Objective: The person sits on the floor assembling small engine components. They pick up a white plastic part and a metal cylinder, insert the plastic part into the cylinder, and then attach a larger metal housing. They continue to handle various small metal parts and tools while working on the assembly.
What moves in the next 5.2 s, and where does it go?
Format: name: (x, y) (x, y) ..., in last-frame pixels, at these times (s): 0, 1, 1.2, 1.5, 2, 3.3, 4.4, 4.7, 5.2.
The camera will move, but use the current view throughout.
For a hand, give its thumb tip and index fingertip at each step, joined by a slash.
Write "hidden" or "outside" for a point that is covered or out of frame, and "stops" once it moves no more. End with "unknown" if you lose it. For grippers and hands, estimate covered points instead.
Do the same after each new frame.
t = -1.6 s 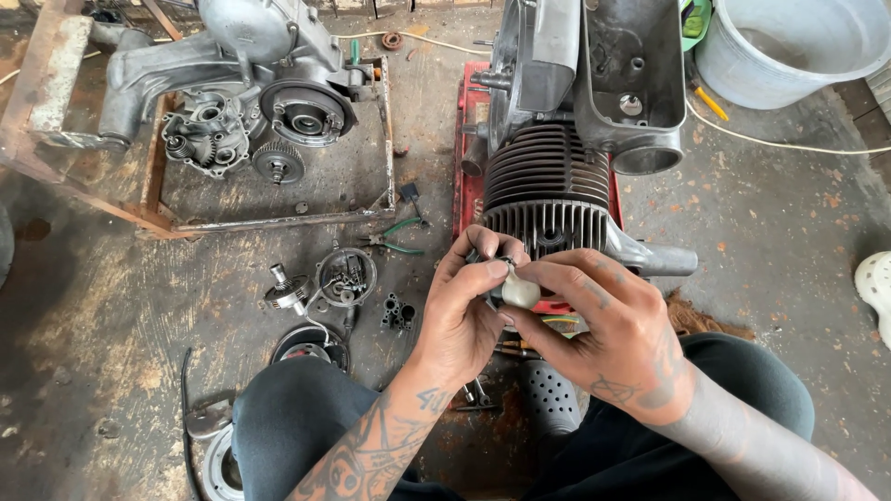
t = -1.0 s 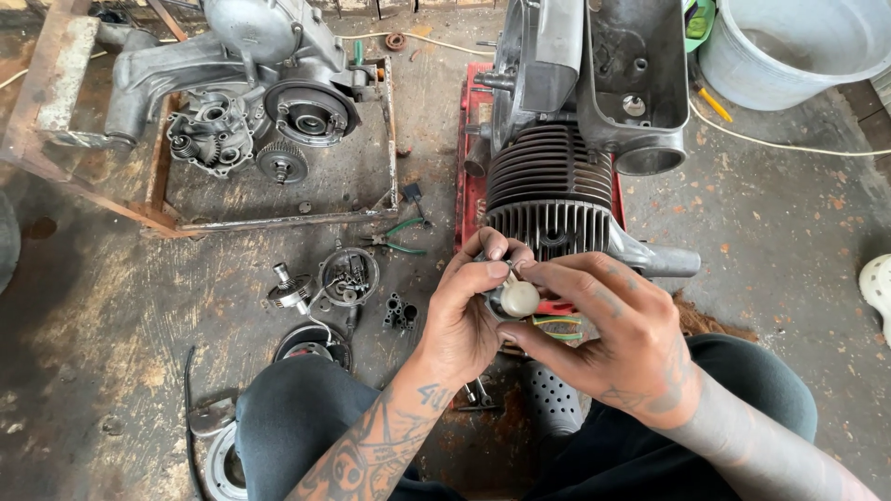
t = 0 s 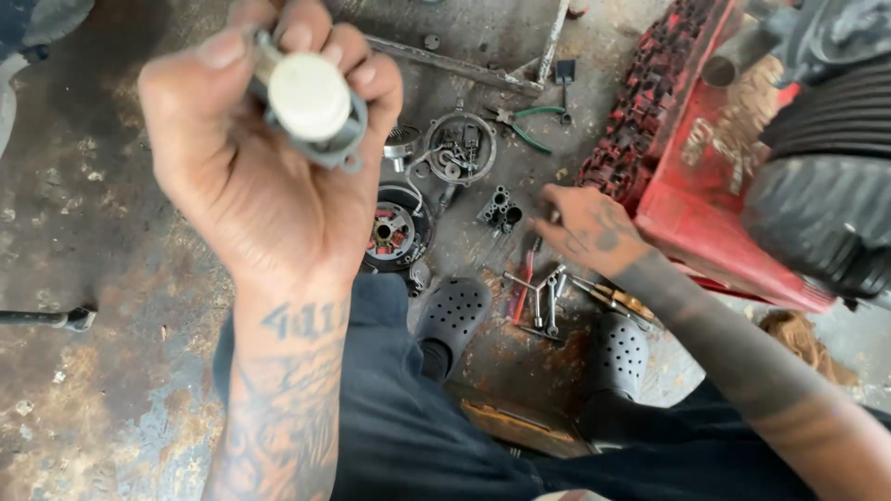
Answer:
metal carburetor cover with white float: (309, 103) (442, 150) (437, 162) (442, 164) (439, 167) (435, 169) (425, 170) (432, 172) (433, 140)
left hand: (229, 59)/(262, 38) (436, 134)/(428, 131) (433, 149)/(424, 147) (436, 151)/(426, 149) (433, 154)/(424, 152) (428, 155)/(420, 154) (417, 157)/(412, 154) (423, 159)/(423, 155) (429, 134)/(432, 123)
right hand: (536, 222)/(544, 209) (485, 154)/(491, 150) (494, 162)/(494, 151) (493, 146)/(492, 140) (497, 151)/(497, 142) (485, 146)/(494, 140) (508, 126)/(507, 119) (504, 130)/(506, 122) (496, 142)/(492, 137)

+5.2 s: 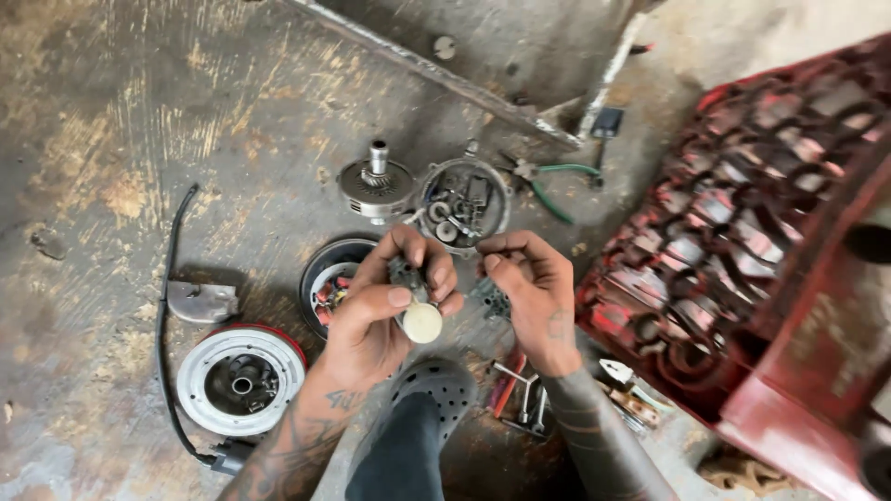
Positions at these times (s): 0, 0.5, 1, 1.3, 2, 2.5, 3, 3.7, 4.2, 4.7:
metal carburetor cover with white float: (414, 299) hidden hidden hidden outside outside outside outside outside outside

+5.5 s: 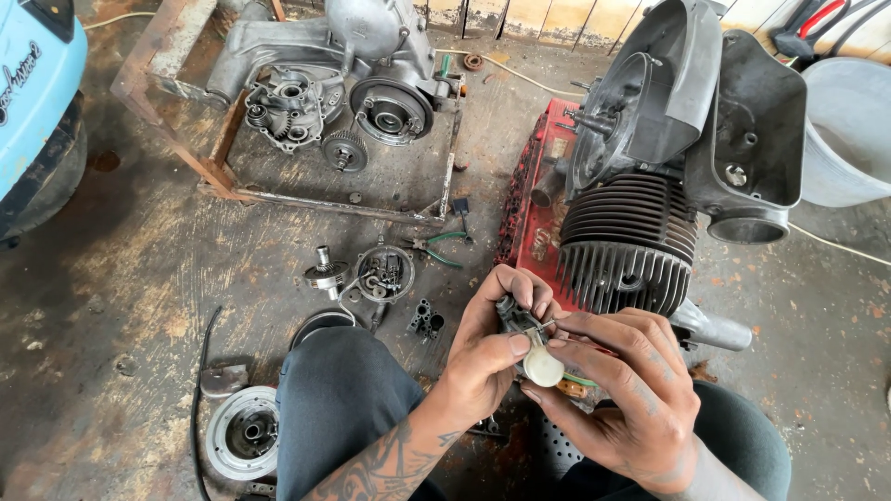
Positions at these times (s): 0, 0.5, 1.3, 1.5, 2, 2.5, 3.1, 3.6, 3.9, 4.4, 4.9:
metal carburetor cover with white float: (530, 345) (532, 348) (532, 349) (532, 347) (531, 349) (530, 348) (544, 363) (540, 345) (538, 340) (547, 329) (557, 336)
thin metal hinge pin: (546, 326) (546, 328) (547, 329) (545, 328) (544, 331) (544, 328) (559, 348) (551, 326) (545, 318) hidden hidden
left hand: (521, 343)/(526, 305) (514, 351)/(524, 309) (517, 354)/(524, 311) (519, 352)/(523, 311) (520, 350)/(529, 309) (515, 340)/(530, 308) (534, 353)/(552, 326) (527, 340)/(538, 308) (509, 326)/(527, 299) (532, 329)/(532, 299) (541, 337)/(539, 305)
right hand: (532, 380)/(556, 344) (530, 390)/(558, 350) (528, 402)/(559, 355) (529, 394)/(559, 351) (525, 388)/(567, 341) (522, 398)/(560, 342) (565, 362)/(585, 334) (572, 381)/(580, 321) (531, 395)/(561, 311) (547, 364)/(564, 308) (565, 375)/(575, 321)

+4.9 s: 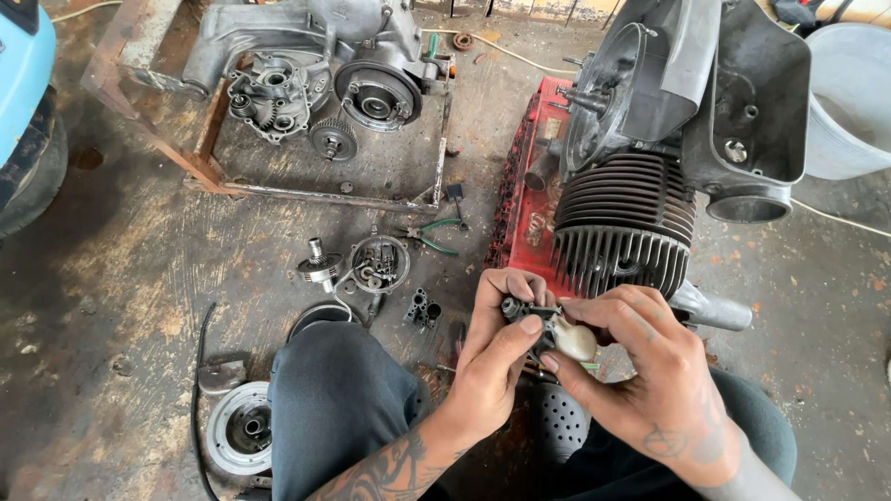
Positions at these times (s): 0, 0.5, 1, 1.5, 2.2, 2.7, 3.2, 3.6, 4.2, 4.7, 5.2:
metal carburetor cover with white float: (548, 328) (543, 346) (550, 347) (568, 332) (569, 336) (571, 344) (569, 347) (568, 325) stops
left hand: (532, 330)/(530, 297) (531, 355)/(523, 327) (546, 367)/(544, 316) (574, 358)/(578, 309) (579, 364)/(578, 312) (582, 367)/(579, 333) (582, 371)/(582, 340) (573, 346)/(574, 304) (560, 329)/(568, 298) stops
right hand: (558, 367)/(568, 312) (543, 370)/(558, 331) (556, 372)/(565, 334) (582, 360)/(596, 322) (606, 358)/(606, 323) (603, 358)/(606, 331) (600, 359)/(606, 335) (600, 353)/(602, 314) (601, 345)/(597, 296) stops

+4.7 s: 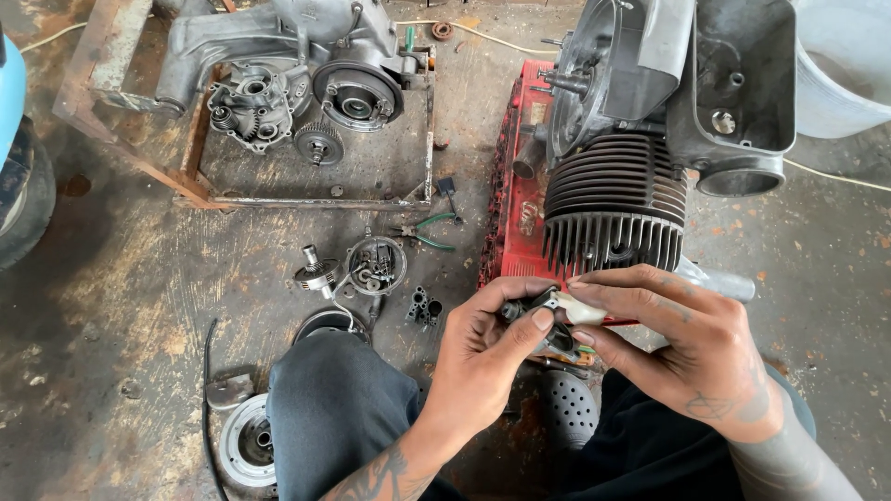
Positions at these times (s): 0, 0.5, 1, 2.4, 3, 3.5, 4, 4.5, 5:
metal carburetor cover with white float: (551, 315) (551, 314) (558, 318) (565, 328) (564, 331) (563, 326) (555, 319) (560, 316) (561, 292)
left hand: (547, 321)/(554, 293) (547, 319)/(555, 291) (550, 327)/(554, 292) (553, 336)/(550, 302) (555, 342)/(548, 305) (558, 342)/(549, 305) (563, 338)/(546, 300) (543, 315)/(538, 286) (561, 323)/(557, 266)
right hand: (588, 337)/(580, 289) (585, 337)/(579, 289) (585, 339)/(581, 298) (590, 350)/(590, 308) (589, 355)/(586, 311) (590, 351)/(588, 308) (592, 344)/(585, 297) (571, 362)/(560, 283) (575, 347)/(578, 268)

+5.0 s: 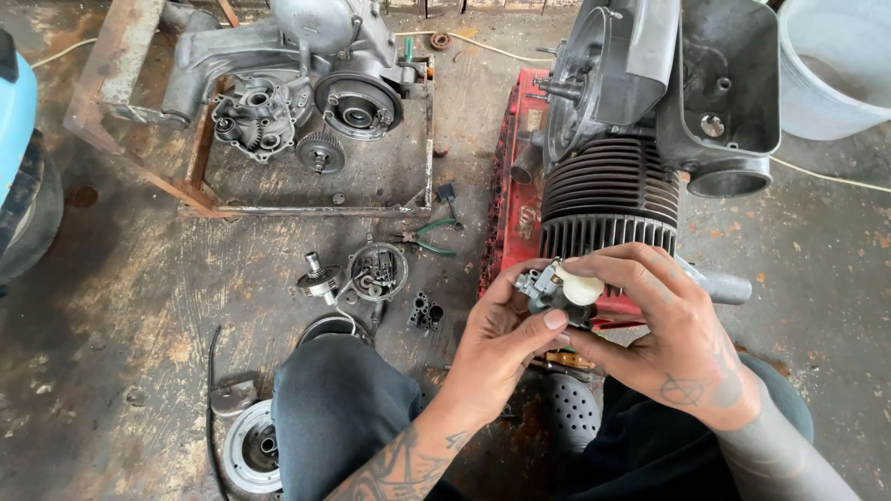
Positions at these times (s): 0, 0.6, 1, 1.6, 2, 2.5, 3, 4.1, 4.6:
metal carburetor cover with white float: (557, 289) (550, 286) (544, 292) (542, 288) (539, 289) (542, 310) (551, 314) (597, 290) (591, 291)
left hand: (558, 320)/(553, 265) (557, 326)/(538, 235) (558, 332)/(525, 232) (545, 325)/(539, 245) (540, 329)/(520, 244) (557, 340)/(540, 258) (561, 350)/(542, 260) (561, 354)/(568, 308) (560, 345)/(553, 281)
right hand: (571, 343)/(574, 265) (598, 321)/(594, 268) (592, 330)/(588, 249) (587, 326)/(593, 229) (591, 321)/(590, 231) (582, 342)/(550, 278) (577, 352)/(554, 297) (613, 325)/(608, 269) (613, 329)/(611, 269)

